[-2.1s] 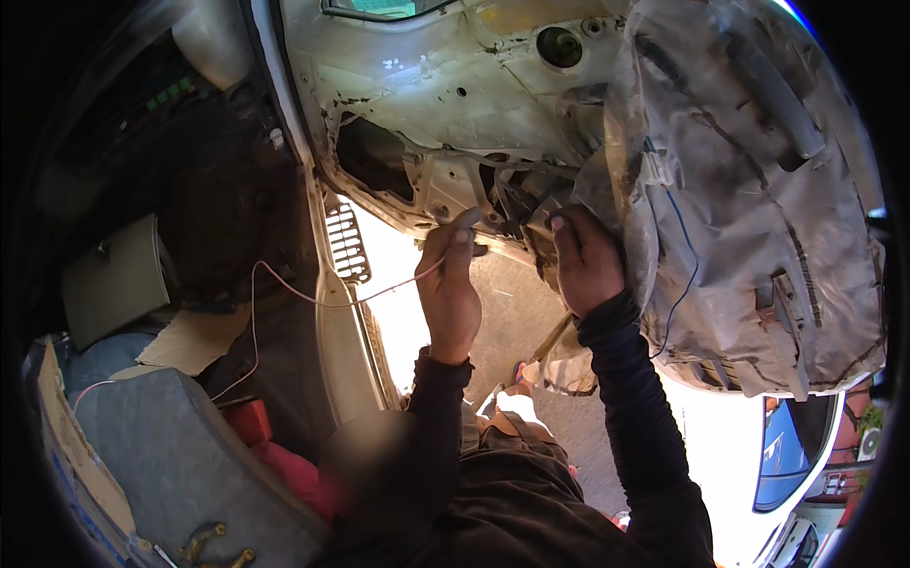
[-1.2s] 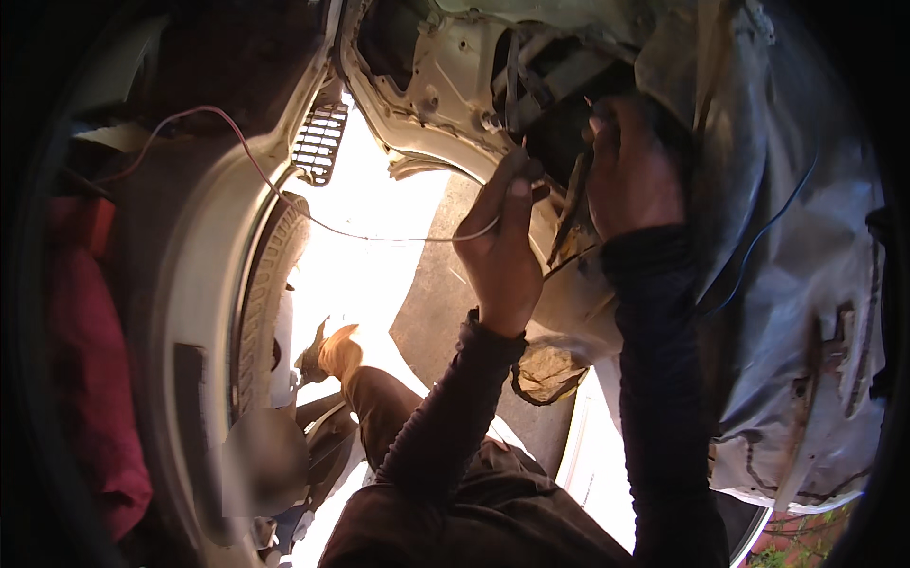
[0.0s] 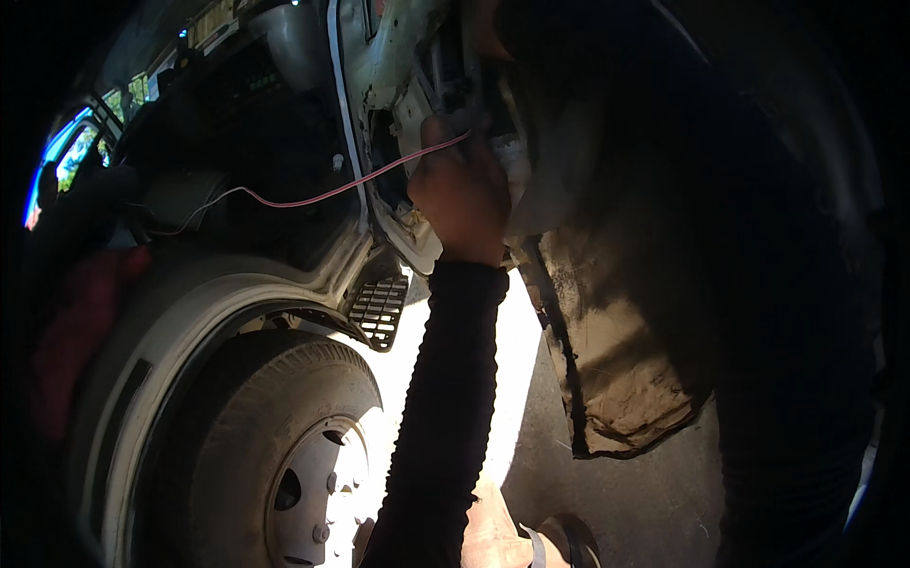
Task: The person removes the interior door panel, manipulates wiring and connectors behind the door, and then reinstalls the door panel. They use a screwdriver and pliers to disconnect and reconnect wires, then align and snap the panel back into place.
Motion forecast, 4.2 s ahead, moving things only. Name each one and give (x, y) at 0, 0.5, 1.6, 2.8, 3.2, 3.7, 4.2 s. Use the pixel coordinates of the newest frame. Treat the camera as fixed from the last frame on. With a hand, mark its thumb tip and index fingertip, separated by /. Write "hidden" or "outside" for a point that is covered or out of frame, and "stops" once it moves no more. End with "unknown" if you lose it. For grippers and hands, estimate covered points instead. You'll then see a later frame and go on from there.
pink wire: (299, 203) (290, 200) (285, 183) (295, 204) (303, 191) stops
right hand: (481, 16)/(490, 9) (473, 29)/(479, 20) (473, 55)/(478, 38) (476, 52)/(475, 39) (478, 49)/(479, 36) (472, 57)/(474, 44) (474, 55)/(471, 45)

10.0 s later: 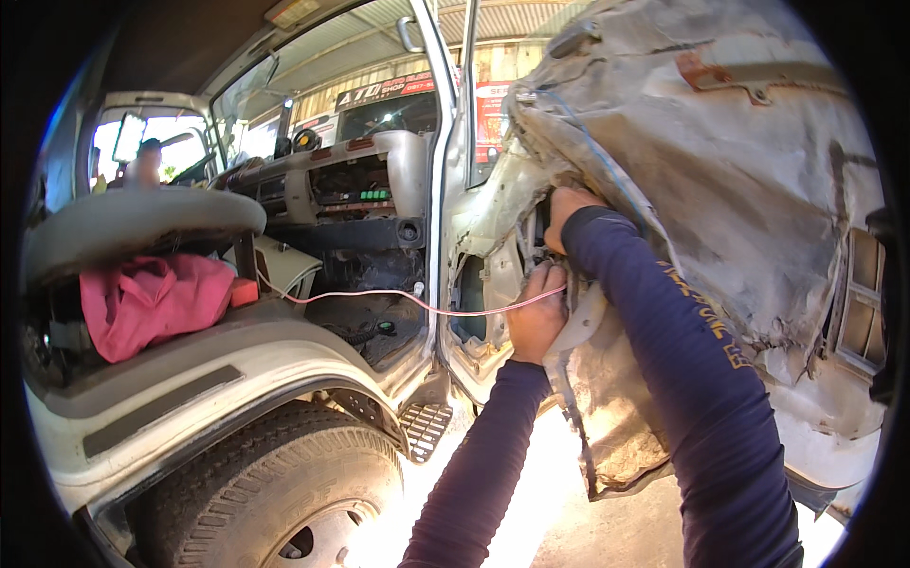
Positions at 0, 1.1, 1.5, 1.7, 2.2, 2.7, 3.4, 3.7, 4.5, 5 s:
pink wire: (405, 295) (373, 364) (350, 232) (350, 184) (369, 238) (338, 312) (442, 350) (432, 333) (243, 199) (143, 116)
thin black wire: hidden (547, 209) (554, 143) (555, 121) (512, 142) (486, 204) (484, 195) (429, 170) (349, 233) hidden
left hand: (557, 288)/(561, 267) (491, 240)/(494, 248) (409, 204)/(414, 206) (384, 159)/(389, 163) (412, 159)/(423, 164) (432, 123)/(439, 135) (527, 108)/(526, 117) (500, 108)/(502, 119) unknown
right hand: (559, 228)/(562, 220) (552, 187)/(559, 213) (546, 131)/(554, 136) (534, 129)/(544, 128) (499, 143)/(508, 140) (524, 184)/(548, 188) (534, 144)/(540, 170) (515, 118)/(519, 142) (360, 203)/(371, 218) (310, 288)/(321, 265)

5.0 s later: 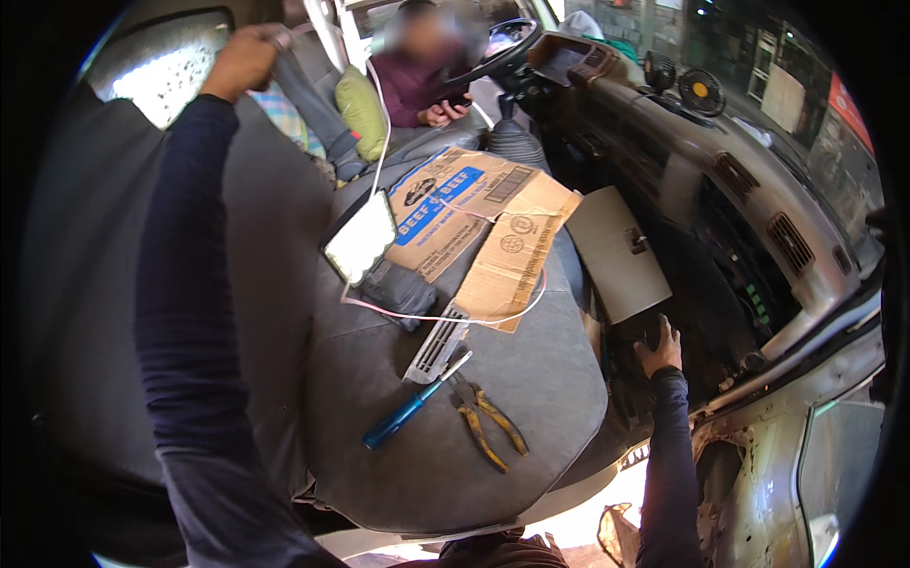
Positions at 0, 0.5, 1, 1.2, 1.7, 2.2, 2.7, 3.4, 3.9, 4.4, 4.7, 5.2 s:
pink wire: (373, 307) (289, 329) (379, 308) (373, 313) (348, 325) (371, 337) (394, 336) (400, 316) (609, 352) stops
cordless LED work light: (377, 266) (377, 266) (377, 266) (377, 266) (385, 223) (394, 234) (398, 236) (391, 234) (399, 230) stops
left hand: (281, 37)/(288, 43) (330, 168)/(332, 164) (422, 158)/(428, 153) (406, 172)/(415, 168) (398, 197)/(398, 194) (404, 213)/(410, 211) (402, 221)/(408, 219) (376, 212)/(381, 210) (293, 162)/(300, 161) (243, 70)/(245, 23) (426, 42)/outside (872, 283)/(865, 253)
right hand: (640, 347)/(666, 316) (623, 335)/(629, 308) (437, 282)/(447, 216) (384, 265)/(384, 223) (403, 196)/(402, 186) (413, 249)/(422, 219) (401, 258)/(396, 228) (399, 260)/(411, 226) (565, 507)/(544, 449) outside outside unknown

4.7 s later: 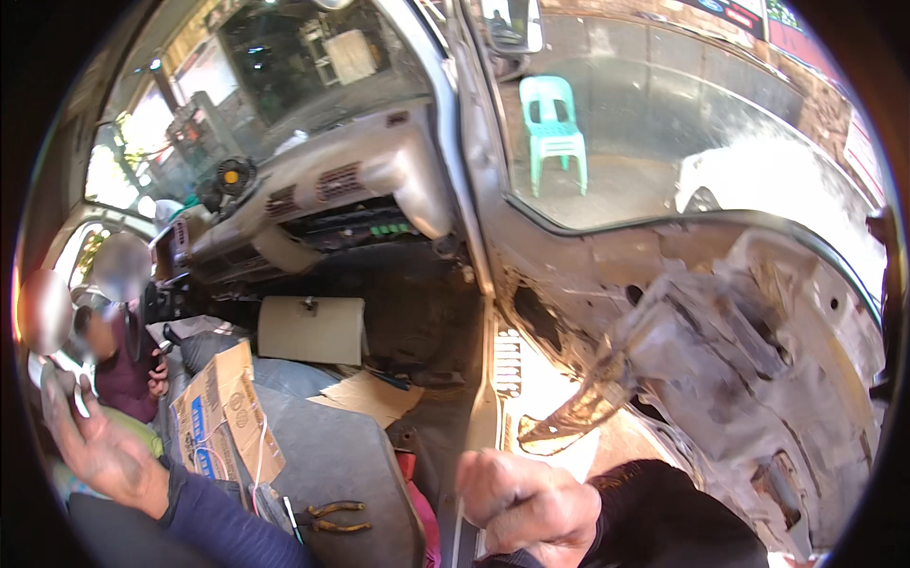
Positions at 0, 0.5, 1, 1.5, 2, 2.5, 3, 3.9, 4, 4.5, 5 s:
translucent plastic door liner: (732, 390) (732, 390) (732, 390) (732, 390) (732, 390) (732, 390) (736, 373) (709, 378) (711, 378) (721, 363) (730, 375)
white wiring connector: hidden hidden hidden hidden hidden hidden (626, 398) (632, 386) (638, 389) (688, 400) (654, 352)
left hand: (82, 431)/(54, 379) (279, 169)/(283, 153) (327, 142)/(337, 138) (291, 214)/(307, 197) (307, 219)/(316, 203) (464, 258)/(470, 253) (604, 368)/(611, 342) (611, 328)/(615, 307) (616, 308)/(611, 289) (622, 298)/(615, 288) (604, 305)/(603, 284)
right hand: outside/(477, 561) outside outside outside (414, 557)/(438, 539) (552, 554)/(512, 530) (638, 508)/(631, 463) (637, 399)/(636, 370) (646, 403)/(641, 375) (678, 407)/(691, 386) (653, 367)/(659, 333)

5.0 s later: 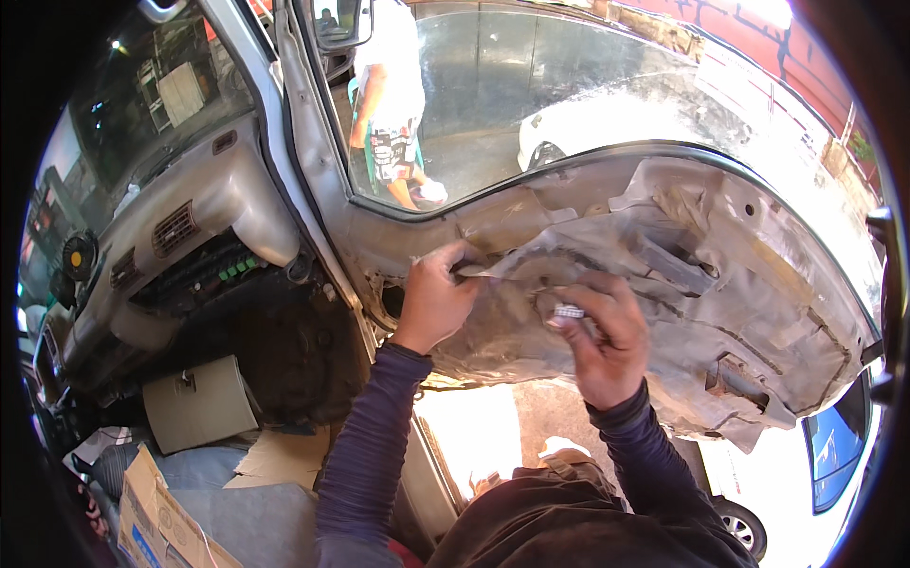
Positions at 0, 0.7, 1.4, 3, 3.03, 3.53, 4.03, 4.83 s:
translucent plastic door liner: (647, 305) (607, 317) (604, 324) (661, 320) stops
white wiring connector: (567, 311) (550, 358) stops
left hand: (487, 279)/(479, 259) (432, 343)/(426, 319) (391, 300)/(382, 291) (519, 421)/(517, 421) (517, 412)/(517, 414) (541, 361)/(548, 358) (557, 360)/(562, 357) (552, 359)/(558, 354)
right hand: (566, 325)/(563, 290) (612, 367)/(617, 338) (493, 267)/(479, 249) (565, 372)/(563, 347) (565, 372)/(563, 347) (546, 367)/(549, 360) (562, 363)/(566, 342) (575, 369)/(566, 354)

